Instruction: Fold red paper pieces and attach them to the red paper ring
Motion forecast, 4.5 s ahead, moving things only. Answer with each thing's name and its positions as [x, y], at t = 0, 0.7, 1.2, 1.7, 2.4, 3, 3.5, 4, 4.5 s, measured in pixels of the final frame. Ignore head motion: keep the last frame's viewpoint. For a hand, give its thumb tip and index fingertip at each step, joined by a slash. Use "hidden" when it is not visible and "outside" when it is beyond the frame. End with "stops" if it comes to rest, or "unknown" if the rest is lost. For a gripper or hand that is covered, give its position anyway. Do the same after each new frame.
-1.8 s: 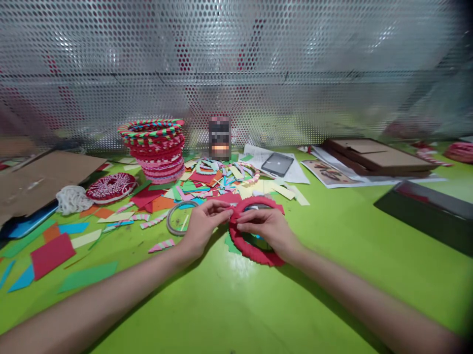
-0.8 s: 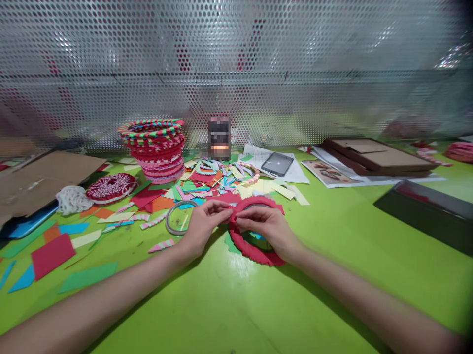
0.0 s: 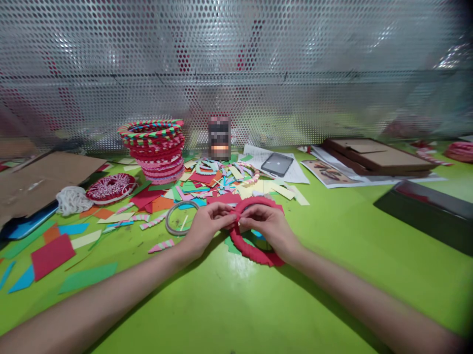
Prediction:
left hand: [241, 216]/[235, 211] [243, 220]/[241, 214] [239, 216]/[237, 214] [239, 217]/[238, 210] [235, 218]/[238, 213] [236, 218]/[231, 211] [237, 217]/[232, 209] [233, 217]/[234, 216] [234, 219]/[234, 222]

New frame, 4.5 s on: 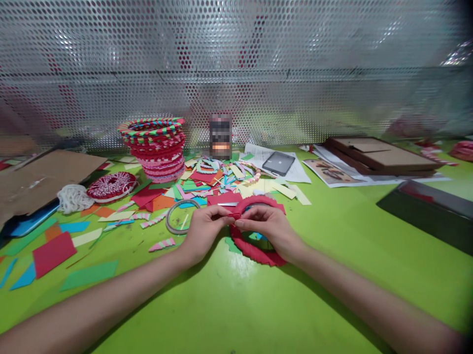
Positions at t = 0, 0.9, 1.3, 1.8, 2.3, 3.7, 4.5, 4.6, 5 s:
left hand: [234, 218]/[234, 221] [234, 215]/[233, 220] [235, 211]/[229, 219] [233, 211]/[228, 219] [234, 212]/[228, 220] [234, 217]/[232, 224] [223, 215]/[224, 198] [222, 214]/[225, 199] [217, 208]/[224, 204]
right hand: [238, 223]/[240, 221] [234, 228]/[233, 220] [239, 218]/[233, 219] [238, 219]/[231, 216] [234, 224]/[231, 220] [234, 227]/[236, 221] [241, 216]/[245, 212] [242, 214]/[244, 211] [246, 208]/[241, 203]

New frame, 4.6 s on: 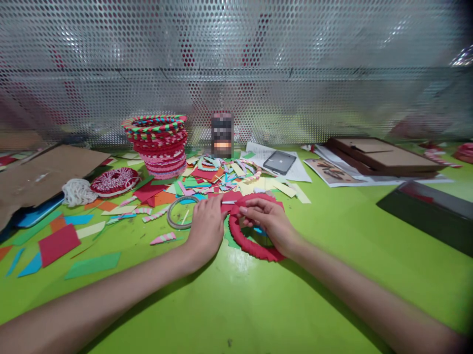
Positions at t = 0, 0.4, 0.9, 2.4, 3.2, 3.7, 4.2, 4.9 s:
left hand: [222, 211]/[225, 196] [217, 205]/[224, 201] [240, 239]/[255, 243] [239, 208]/[240, 209] [239, 206]/[238, 210] [232, 212]/[227, 190] [238, 218]/[235, 202] [240, 212]/[242, 208]
right hand: [241, 210]/[244, 207] [245, 205]/[241, 200] [247, 202]/[242, 202] [243, 205]/[243, 204] [243, 211]/[244, 206] [237, 226]/[234, 216] [233, 228]/[229, 224] [232, 221]/[238, 233]

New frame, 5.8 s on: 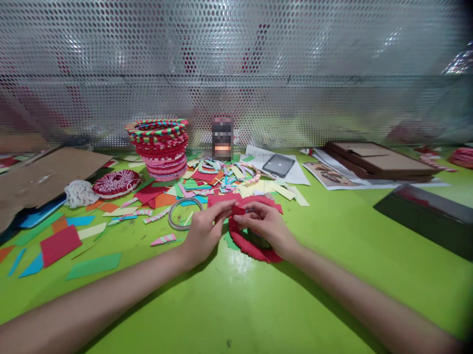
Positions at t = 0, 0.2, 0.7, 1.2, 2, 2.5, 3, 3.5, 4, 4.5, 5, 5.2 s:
red paper piece: [238, 210] [236, 210] [235, 208] [235, 210] [230, 205] [231, 203] [233, 204] [231, 208] [237, 206] [237, 211] stops
left hand: [226, 214]/[237, 204] [228, 212]/[236, 203] [231, 207]/[234, 199] [234, 208]/[235, 203] [232, 206]/[230, 200] [235, 207]/[235, 203] [239, 202]/[236, 204] [236, 198]/[229, 207] [235, 210]/[241, 208] [239, 221]/[243, 218] [237, 216]/[241, 216] [237, 214]/[237, 215]
right hand: [235, 218]/[241, 212] [236, 216]/[240, 214] [237, 214]/[239, 215] [239, 214]/[241, 214] [241, 212]/[237, 211] [236, 206]/[234, 211] [230, 210]/[228, 212] [225, 218]/[230, 226] [243, 212]/[239, 217] [246, 216]/[236, 221] [244, 219]/[236, 222] [240, 219]/[234, 221]

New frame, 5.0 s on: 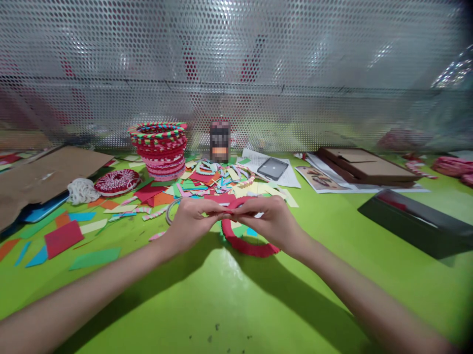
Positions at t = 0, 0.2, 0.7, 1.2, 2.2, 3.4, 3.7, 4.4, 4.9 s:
red paper ring: [247, 248] [246, 249] [246, 248] [247, 249] [250, 249] [238, 244] [245, 247] stops
red paper piece: [230, 210] [229, 210] [225, 213] [231, 210] [228, 221] [226, 213] [229, 207] [228, 210] [226, 212]
left hand: [229, 214]/[232, 214] [229, 212]/[229, 213] [224, 206]/[218, 210] [234, 216]/[232, 207] [231, 220]/[231, 213] [223, 211]/[220, 210] [224, 214]/[226, 210] [229, 218]/[227, 214] [228, 223]/[226, 220]
right hand: [235, 216]/[227, 219] [231, 217]/[226, 218] [226, 220]/[224, 219] [226, 223]/[230, 226] [237, 216]/[229, 215] [233, 226]/[220, 222] [232, 218]/[229, 221] [231, 216]/[238, 216] [231, 218]/[237, 208]

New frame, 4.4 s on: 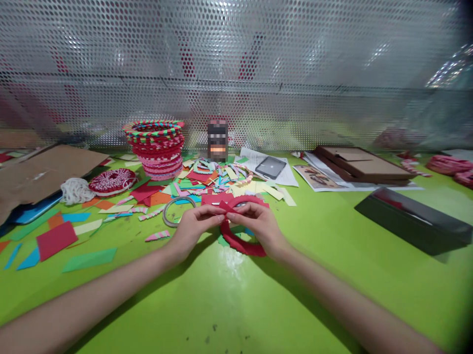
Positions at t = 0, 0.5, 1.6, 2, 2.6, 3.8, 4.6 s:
left hand: [227, 218]/[225, 213] [226, 223]/[224, 220] [228, 226]/[230, 231] [225, 222]/[227, 217] [221, 219]/[222, 223] [224, 217]/[221, 213] [225, 214]/[219, 209]
right hand: [229, 215]/[236, 215] [229, 217]/[234, 207] [229, 220]/[228, 215] [230, 215]/[231, 212] [226, 222]/[227, 216] [224, 228]/[223, 226] [227, 224]/[228, 219]

